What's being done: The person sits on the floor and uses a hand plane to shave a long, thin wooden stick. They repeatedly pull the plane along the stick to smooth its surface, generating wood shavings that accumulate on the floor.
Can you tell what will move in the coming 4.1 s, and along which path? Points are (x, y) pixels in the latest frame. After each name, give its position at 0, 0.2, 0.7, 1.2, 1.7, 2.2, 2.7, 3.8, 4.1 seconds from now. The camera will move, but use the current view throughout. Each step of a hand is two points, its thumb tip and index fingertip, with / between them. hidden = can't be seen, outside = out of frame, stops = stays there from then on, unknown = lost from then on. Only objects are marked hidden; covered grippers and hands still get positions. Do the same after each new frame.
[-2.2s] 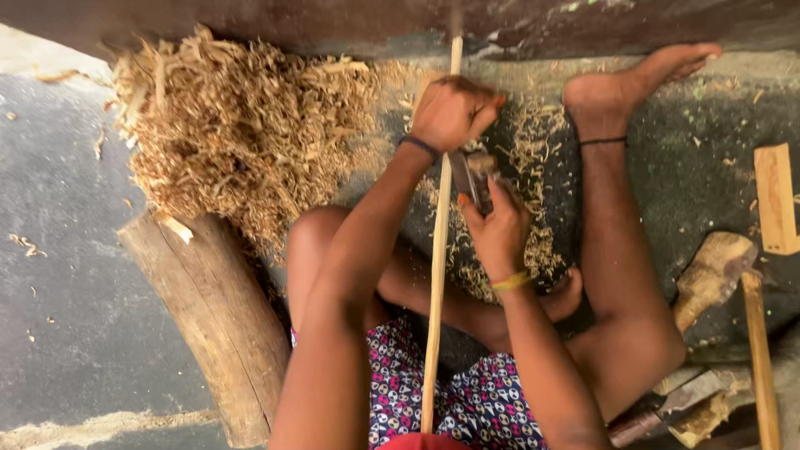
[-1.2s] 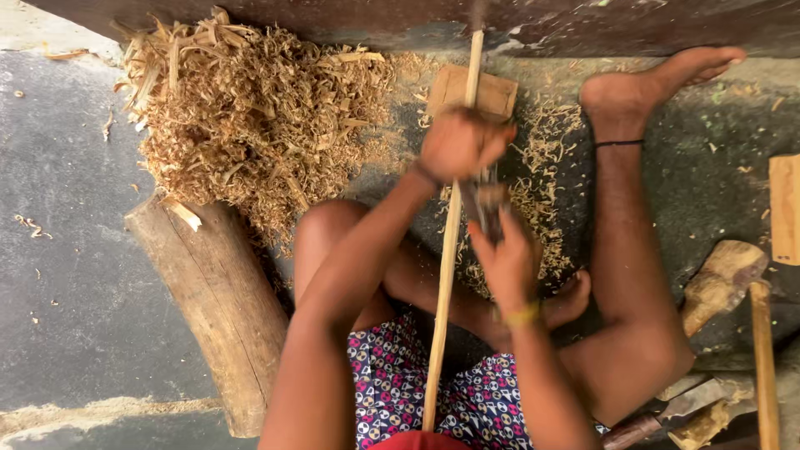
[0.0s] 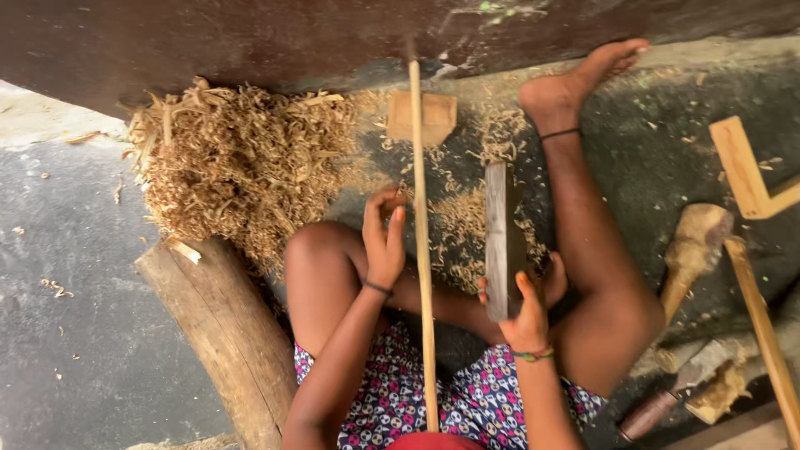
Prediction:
metal hand plane: (502, 240) (509, 275) (501, 306) (477, 324) (485, 313) (487, 308) (487, 299) (516, 286) (521, 285)
left hand: (410, 207)/(404, 191) (468, 236)/(466, 217) (524, 278)/(502, 258) (492, 304)/(485, 273) (471, 300)/(476, 268) (485, 305)/(488, 276) (493, 303)/(482, 267) (498, 286)/(498, 285) (484, 296)/(466, 286)
right hand: (522, 275)/(504, 260) (536, 313)/(491, 300) (514, 307)/(468, 322) (504, 331)/(453, 332) (509, 324)/(459, 325) (511, 324)/(460, 324) (506, 315)/(465, 316) (529, 303)/(491, 296) (533, 301)/(497, 295)

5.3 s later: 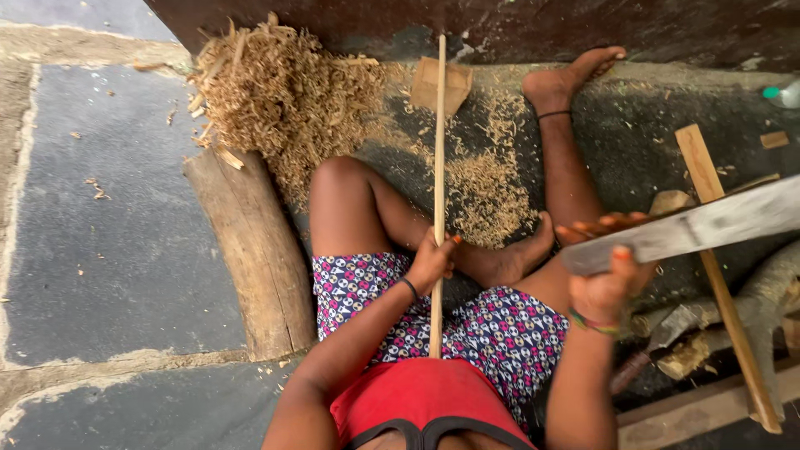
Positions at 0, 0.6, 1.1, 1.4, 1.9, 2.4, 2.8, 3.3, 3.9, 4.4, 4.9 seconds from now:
metal hand plane: (694, 231) (649, 202) (529, 257) (522, 244) (471, 237) (461, 231) (459, 227) (461, 247) (459, 216) (461, 197) (468, 214)
long thin wooden stick: (439, 198) (434, 203) (441, 201) (441, 198) (447, 185) stops
left hand: (457, 237)/(447, 237) (447, 231)/(444, 238) (454, 236)/(451, 242) (456, 240)/(451, 247) (448, 188)/(438, 179) (476, 193)/(458, 196) (477, 189)/(463, 191) (473, 200)/(459, 208) (472, 169)/(463, 175) (471, 152)/(463, 157) (476, 167)/(459, 178)
right hand: (616, 250)/(628, 221) (592, 258)/(608, 236) (513, 267)/(512, 263) (507, 268)/(513, 256) (467, 264)/(477, 247) (451, 257)/(479, 222) (449, 259)/(475, 224) (458, 274)/(477, 242) (457, 243)/(476, 212) (457, 220)/(477, 186) (464, 243)/(484, 211)

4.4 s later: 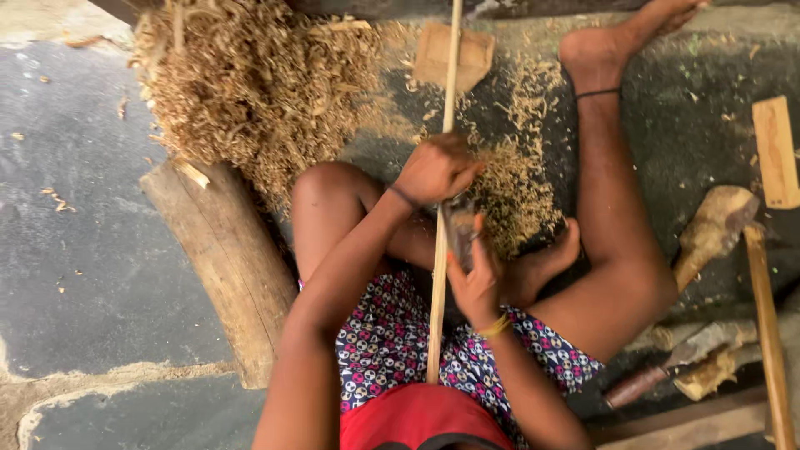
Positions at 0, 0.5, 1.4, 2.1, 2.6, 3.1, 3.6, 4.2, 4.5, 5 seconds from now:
metal hand plane: (460, 221) (466, 242) (455, 239) (454, 268) (453, 234) (453, 275) (456, 249) (455, 253) (455, 239) (453, 222)
left hand: (479, 163)/(469, 164) (483, 186)/(460, 194) (470, 181)/(456, 184) (473, 218)/(454, 220) (462, 179)/(449, 184) (472, 217)/(452, 224) (474, 204)/(460, 207) (469, 200)/(463, 197) (474, 195)/(462, 194) (467, 174)/(454, 176)
right hand: (452, 248)/(481, 211) (457, 274)/(485, 237) (450, 265)/(477, 228) (449, 299)/(470, 267) (447, 262)/(465, 229) (450, 300)/(474, 267) (452, 285)/(475, 252) (447, 277)/(470, 247) (449, 276)/(475, 242) (447, 255)/(473, 220)

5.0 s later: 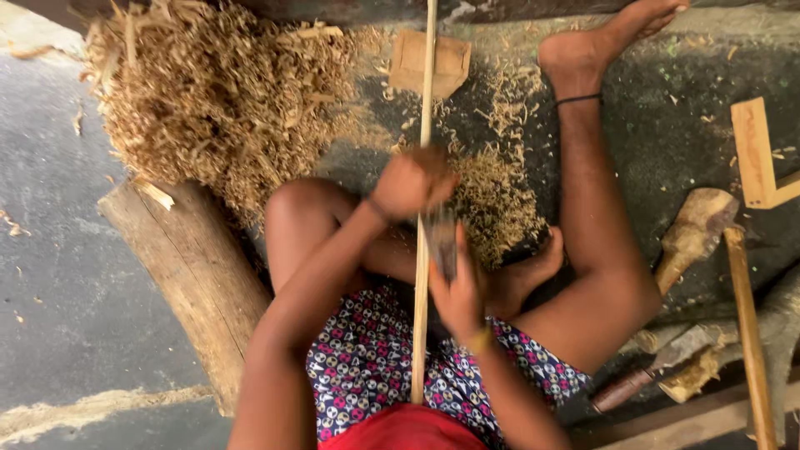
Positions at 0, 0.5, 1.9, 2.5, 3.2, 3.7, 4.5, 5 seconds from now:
metal hand plane: (440, 231) (448, 227) (443, 280) (438, 314) (457, 180) (454, 208) (441, 276) (446, 120)
left hand: (453, 182)/(440, 183) (462, 166)/(441, 174) (457, 237)/(448, 234) (456, 259)/(436, 259) (468, 129)/(457, 134) (465, 157)/(453, 161) (456, 214)/(441, 218) (465, 58)/(453, 73)
right hand: (434, 264)/(460, 229) (440, 256)/(469, 220) (434, 315)/(461, 283) (431, 336)/(458, 301) (446, 217)/(475, 181) (446, 241)/(470, 206) (436, 300)/(459, 264) (437, 155)/(466, 115)

